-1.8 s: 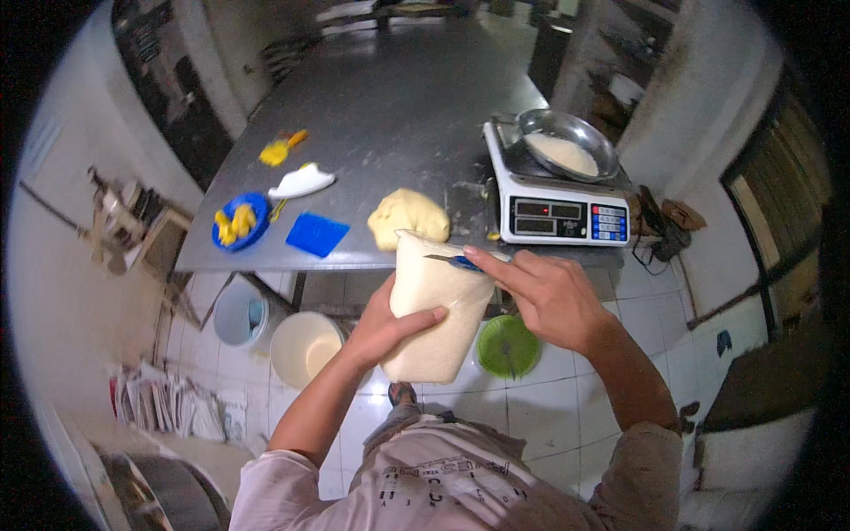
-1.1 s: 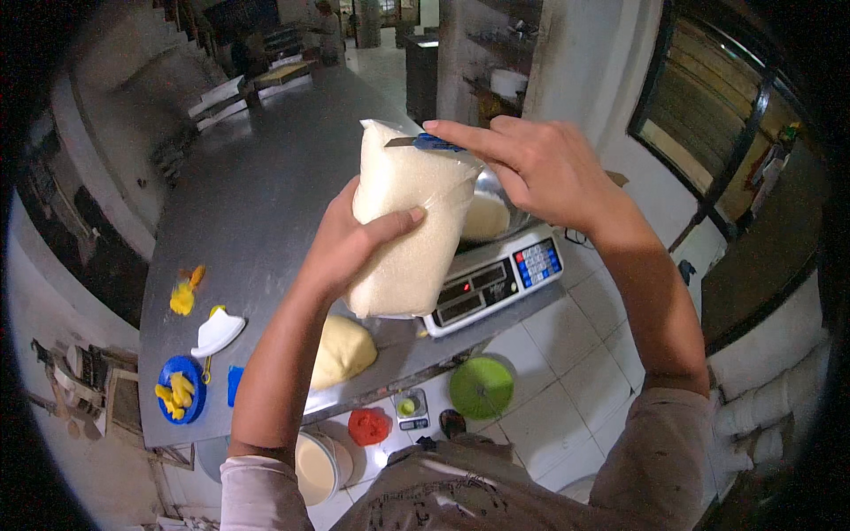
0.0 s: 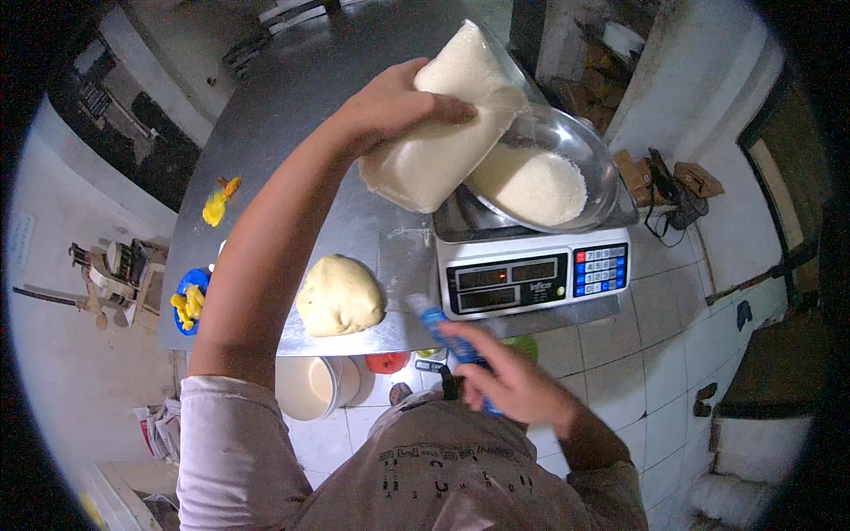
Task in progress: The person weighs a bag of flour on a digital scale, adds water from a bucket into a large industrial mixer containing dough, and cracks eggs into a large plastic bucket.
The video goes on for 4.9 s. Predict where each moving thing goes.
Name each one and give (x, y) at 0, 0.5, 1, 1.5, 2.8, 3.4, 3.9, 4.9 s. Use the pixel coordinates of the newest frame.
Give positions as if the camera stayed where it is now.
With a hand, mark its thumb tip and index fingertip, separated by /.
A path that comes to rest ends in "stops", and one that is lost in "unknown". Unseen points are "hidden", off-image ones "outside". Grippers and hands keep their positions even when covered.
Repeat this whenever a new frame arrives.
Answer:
clear plastic bag of flour: (445, 126) (419, 131) (449, 97) (447, 109) (434, 94) (431, 99) stops
blue utility knife: (456, 345) (396, 237) (405, 264) stops
left hand: (463, 116)/(449, 87) (437, 119)/(429, 91) (477, 80)/(471, 59) (497, 100)/(464, 69) (498, 87)/(462, 46) (494, 83)/(465, 46) (494, 77)/(465, 55) (485, 61)/(465, 62)
right hand: (468, 366)/(453, 315) (382, 270)/(389, 237) (512, 102)/(502, 102) (515, 114)/(480, 94) (509, 99)/(475, 86) (500, 103)/(467, 94) (513, 93)/(480, 81) (510, 81)/(479, 82)

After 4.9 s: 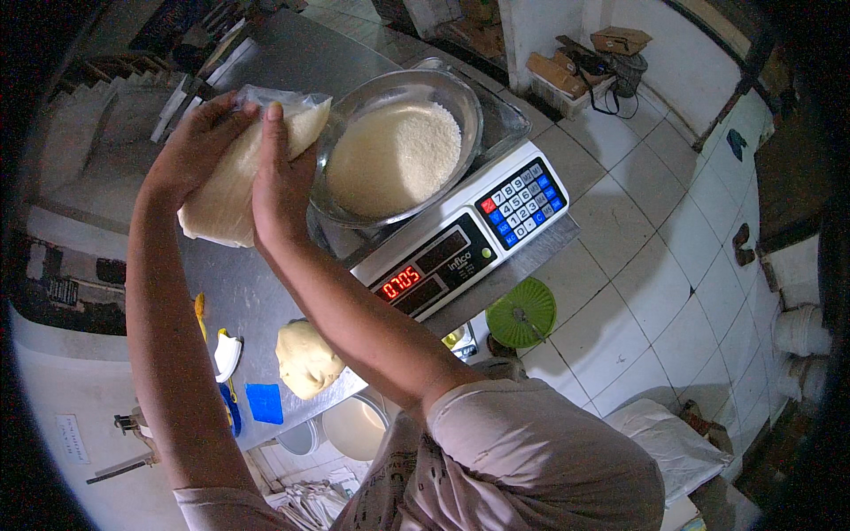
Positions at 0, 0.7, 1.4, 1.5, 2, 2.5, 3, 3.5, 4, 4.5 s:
clear plastic bag of flour: (246, 170) (251, 130) (271, 76) (272, 74) (144, 254) (249, 502) outside outside outside outside
stainless steel bowl: (396, 147) (396, 147) (396, 147) (396, 147) (380, 150) (365, 159) (338, 476) (364, 447) (326, 435) (320, 436)
left hand: (253, 105)/(252, 112) (206, 103)/(224, 89) (195, 91)/(224, 65) (192, 87)/(221, 63) (100, 280)/(116, 244) outside/(214, 514) outside outside outside outside
right hand: (277, 107)/(281, 115) (199, 101)/(248, 64) outside/(231, 12) outside (450, 86)/(466, 86) (475, 92)/(459, 85) (449, 455)/(429, 402) (393, 427)/(381, 406) (351, 425)/(324, 419) (338, 419)/(315, 419)

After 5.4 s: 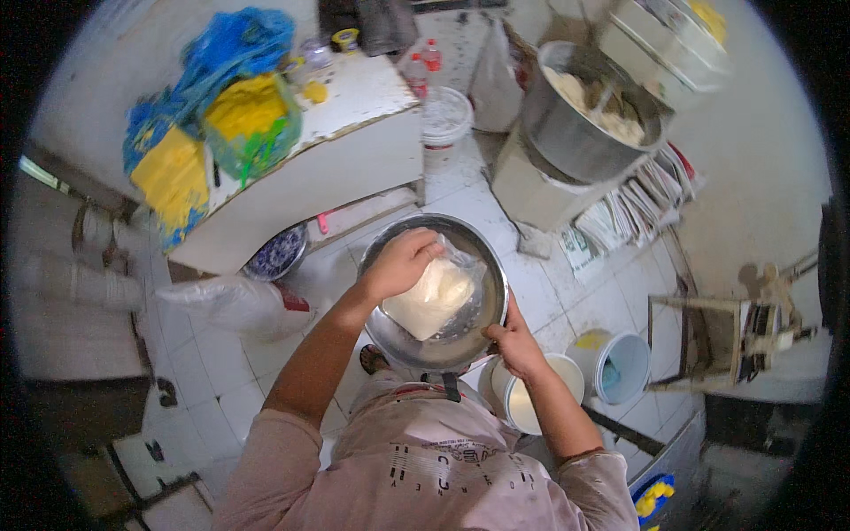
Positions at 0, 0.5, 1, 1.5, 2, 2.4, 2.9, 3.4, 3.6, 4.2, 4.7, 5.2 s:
clear plastic bag of flour: (432, 292) (294, 285) (275, 265) stops
blue utility knife: outside outside outside outside outside outside outside outside outside (260, 272) (319, 130) hidden
stainless steel bowl: (434, 292) (302, 280) (280, 258) stops
left hand: (436, 249)/(437, 252) (335, 306)/(340, 296) (301, 271)/(302, 271) (296, 259)/(296, 259) (340, 304)/(338, 305) (327, 408)/(332, 415) outside outside outside (285, 328)/(255, 314) (324, 376)/(316, 380) (560, 523)/(555, 518)
right hand: (484, 331)/(497, 279) (349, 302)/(356, 276) (314, 268)/(317, 252) (312, 259)/(309, 253) (320, 261)/(319, 257) (352, 264)/(351, 263) (322, 297)/(324, 299) (330, 333)/(327, 331) (321, 405)/(321, 407) (263, 265)/(261, 272) (313, 123)/(314, 130) (306, 300)/(308, 298)

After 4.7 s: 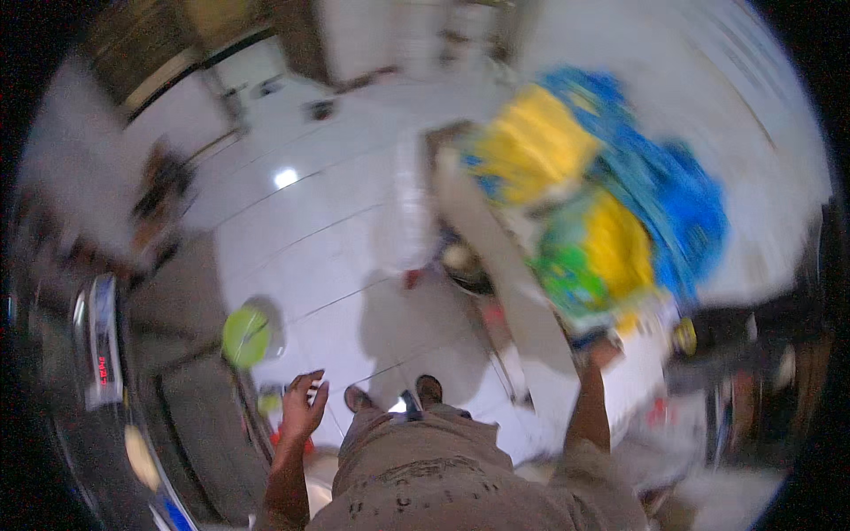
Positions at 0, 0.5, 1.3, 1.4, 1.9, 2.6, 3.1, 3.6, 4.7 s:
blue plastic plate: outside outside outside outside (277, 508) (300, 517) (298, 515) (305, 515) (309, 515)
yellow butter chunks: outside outside outside outside (282, 508) (295, 513) (303, 515) (308, 512) (309, 508)
left hand: (324, 386)/(320, 374) (199, 526)/(203, 521) outside outside (300, 527)/(301, 519) outside outside outside outside
right hand: (598, 328)/(590, 327) (409, 331)/(412, 330) (224, 449)/(228, 448) (218, 482)/(225, 484) (248, 501)/(263, 498) (297, 506)/(301, 520) stops

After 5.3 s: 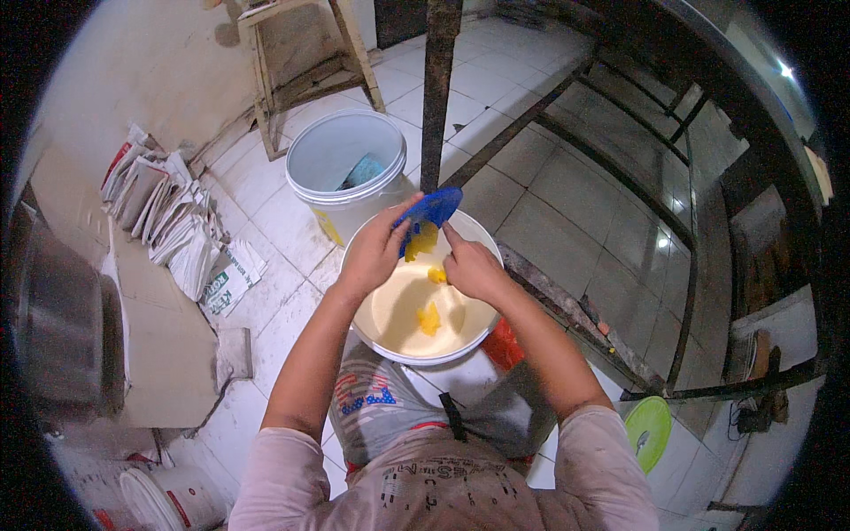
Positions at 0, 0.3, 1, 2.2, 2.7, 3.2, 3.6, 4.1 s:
blue plastic plate: (428, 215) (447, 208) (406, 239) (400, 257) (399, 247) (397, 236) (395, 250) (392, 244)
yellow butter chunks: (424, 244) (438, 314) stops
left hand: (409, 224)/(420, 197) (422, 230)/(442, 196) (359, 217)/(367, 205) (353, 227)/(368, 214) (351, 216)/(359, 198) (354, 213)/(352, 196) (342, 230)/(362, 222) (345, 237)/(360, 228)
right hand: (449, 254)/(452, 228) (424, 273)/(429, 265) (471, 283)/(443, 244) (475, 292)/(435, 260) (485, 276)/(444, 257) (444, 305)/(409, 277) (484, 272)/(453, 244) (453, 308)/(422, 276)

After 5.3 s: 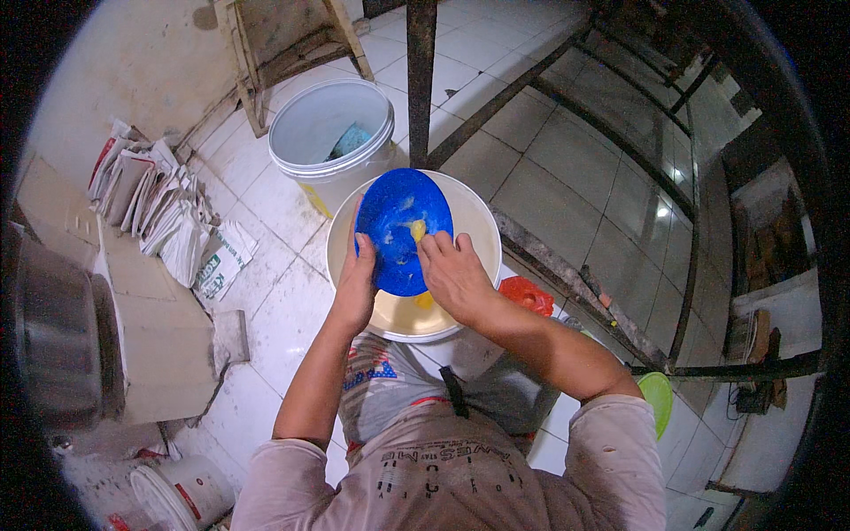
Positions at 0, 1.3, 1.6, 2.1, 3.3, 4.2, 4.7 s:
blue plastic plate: (404, 231) (405, 229) (402, 218) (399, 230) (404, 231) (405, 238) (412, 246)
left hand: (360, 231)/(363, 206) (353, 224)/(375, 210) (363, 230)/(362, 199) (355, 241)/(366, 221) (348, 243)/(376, 225) (368, 237)/(382, 231) (373, 242)/(381, 232)
right hand: (434, 268)/(428, 249) (462, 254)/(441, 231) (413, 285)/(401, 266) (446, 252)/(427, 231) (454, 268)/(427, 241) (444, 273)/(418, 256) (448, 268)/(420, 250)

